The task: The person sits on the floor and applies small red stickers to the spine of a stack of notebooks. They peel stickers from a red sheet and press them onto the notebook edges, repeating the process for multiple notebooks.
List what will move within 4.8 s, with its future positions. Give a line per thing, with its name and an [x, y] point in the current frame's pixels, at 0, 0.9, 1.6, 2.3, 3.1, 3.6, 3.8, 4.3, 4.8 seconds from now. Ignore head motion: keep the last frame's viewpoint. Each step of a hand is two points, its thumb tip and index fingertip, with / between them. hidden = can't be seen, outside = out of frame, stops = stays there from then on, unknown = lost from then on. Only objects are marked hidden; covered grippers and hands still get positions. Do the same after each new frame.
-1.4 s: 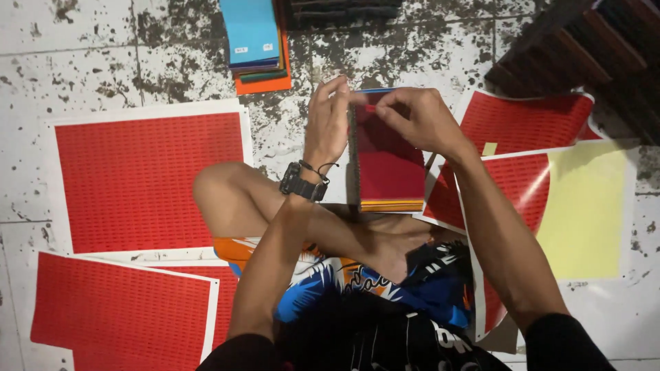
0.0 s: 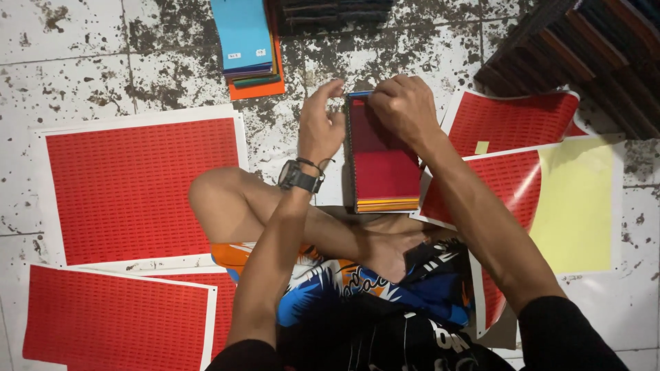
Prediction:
left hand: [335, 115]/[342, 81] [336, 117]/[348, 100] [338, 118]/[354, 105] [338, 106]/[346, 77] [344, 117]/[357, 110] [331, 107]/[343, 87] [332, 104]/[339, 77] [332, 105]/[341, 81] [338, 113]/[355, 109]
right hand: [373, 96]/[379, 103] [369, 111]/[367, 109] [375, 98]/[377, 97] [366, 115]/[361, 112] [366, 114]/[368, 113] [367, 101]/[379, 102] [371, 126]/[369, 113] [369, 103]/[369, 107] [370, 108]/[370, 110]

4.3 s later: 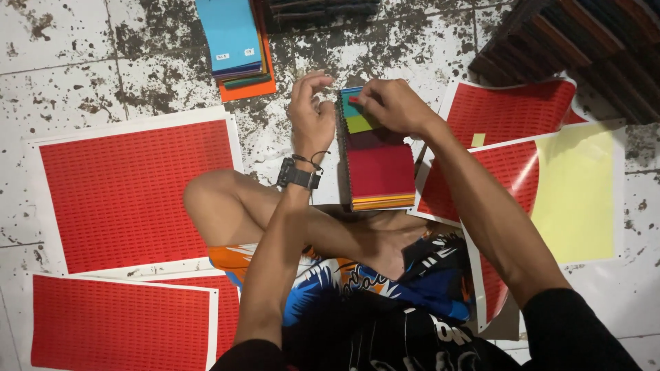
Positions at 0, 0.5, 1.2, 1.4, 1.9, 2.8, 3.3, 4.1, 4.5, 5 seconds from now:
small red sticker: hidden hidden hidden hidden hidden hidden hidden hidden [352, 118] [352, 103]
left hand: [323, 105]/[331, 80] [330, 112]/[347, 107] [329, 113]/[342, 95] [325, 102]/[331, 84] [350, 68]/[355, 64] [329, 117]/[338, 111] [336, 119]/[350, 107] [337, 71]/[340, 60] [338, 68]/[340, 61] [322, 106]/[327, 99]
right hand: [360, 101]/[361, 105] [362, 106]/[363, 107] [365, 99]/[370, 98] [366, 93]/[374, 99] [360, 115]/[354, 112] [361, 109]/[359, 112] [367, 101]/[364, 87] [361, 118]/[352, 112] [358, 121]/[354, 120] [359, 104]/[359, 109]

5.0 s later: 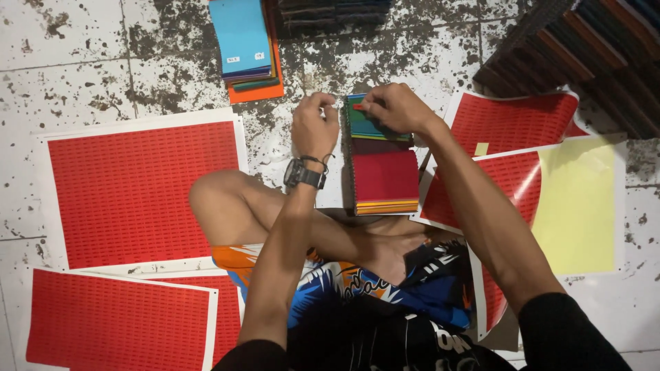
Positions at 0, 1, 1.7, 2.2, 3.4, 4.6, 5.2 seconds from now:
left hand: [328, 108]/[333, 102] [341, 121]/[348, 101] [342, 126]/[355, 89] [354, 126]/[349, 83] [360, 133]/[362, 122] [362, 150]/[338, 129] [395, 161]/[402, 139]
right hand: [364, 107]/[364, 112] [375, 98]/[379, 98] [405, 145]/[360, 93] [370, 110]/[370, 90] [380, 209]/[383, 188] [394, 144]/[409, 125] [478, 173]/[482, 160]

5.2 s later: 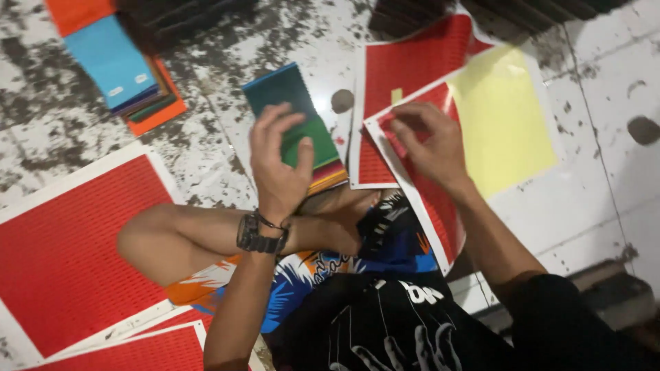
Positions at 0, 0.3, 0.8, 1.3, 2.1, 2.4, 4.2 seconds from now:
half-peeled red and yellow sticker sheet: [464, 144] [467, 144] [463, 137] [468, 122] [462, 97] [456, 103] [526, 130]
mostly full red sticker sheet: [415, 70] [415, 70] [415, 70] [372, 113] [434, 161] [438, 197] [611, 46]
left hand: [306, 141]/[302, 118] [393, 184]/[429, 161] [387, 154]/[417, 129] [441, 177]/[462, 166] [430, 140]/[449, 117] [425, 154]/[438, 132] [530, 105]/[620, 29]
right hand: [392, 124]/[391, 110] [483, 196]/[468, 156] [474, 212]/[475, 188] [471, 208]/[478, 193] [476, 161]/[473, 161] [488, 199]/[488, 197] outside

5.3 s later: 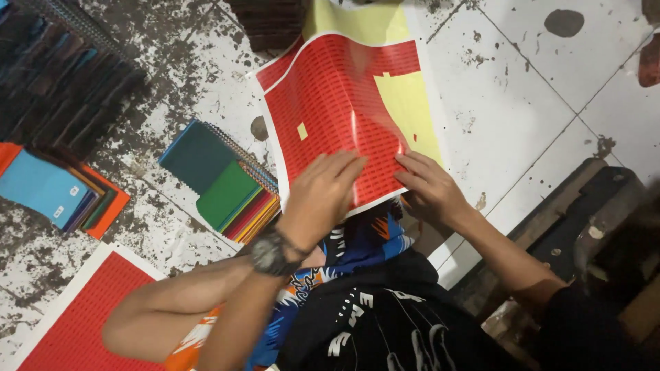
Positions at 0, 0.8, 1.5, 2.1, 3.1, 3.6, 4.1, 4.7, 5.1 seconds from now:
mostly full red sticker sheet: [349, 122] [339, 110] [339, 119] [341, 113] [335, 113] [334, 107] [328, 110] [334, 106] [332, 111]
left hand: [350, 187]/[367, 160] [369, 179]/[366, 151] [396, 174]/[399, 149] [409, 174]/[403, 154] [379, 160]/[388, 133] [392, 150]/[374, 122] [380, 158]/[371, 120] [384, 148]/[349, 109] [381, 152]/[366, 115]
right hand: [401, 182]/[393, 174] [408, 159]/[399, 162] [400, 163]/[403, 161] [417, 169]/[414, 158] [390, 156]/[394, 147] [390, 170]/[388, 148] [384, 150]/[386, 144] [391, 160]/[389, 140] [381, 150]/[383, 143]

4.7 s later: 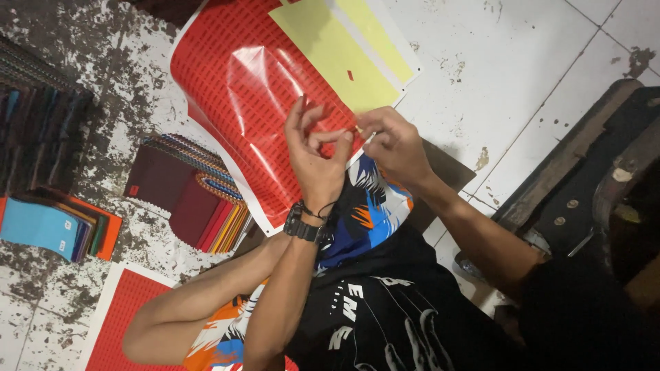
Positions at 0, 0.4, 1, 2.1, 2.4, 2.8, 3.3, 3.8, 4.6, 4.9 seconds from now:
spiral-bound fabric swatch book: [189, 192] [189, 192] [189, 192] [189, 192] [189, 192] [189, 192] [204, 192] stops
mostly full red sticker sheet: [280, 98] [282, 102] [285, 100] [291, 89] [289, 85] [260, 118] [251, 138] stops
bunch of small red stickers: hidden hidden hidden [320, 117] [274, 132] [135, 179] [91, 230] [113, 212] stops
left hand: [347, 133]/[297, 98] [347, 136]/[317, 102] [346, 139]/[330, 104] [352, 136]/[296, 105] [312, 149]/[253, 120] [142, 210]/[172, 182] [80, 247]/[108, 225] [115, 219]/[120, 210] [122, 218]/[125, 209] [124, 217]/[125, 208]
right hand: [361, 142]/[355, 120] [351, 130]/[353, 121] [349, 130]/[355, 123] [359, 148]/[353, 129] [325, 152]/[320, 128] [266, 150]/[257, 130] [158, 171]/[136, 168] [159, 180]/[170, 172] [157, 177]/[155, 182] [163, 175]/[168, 179]

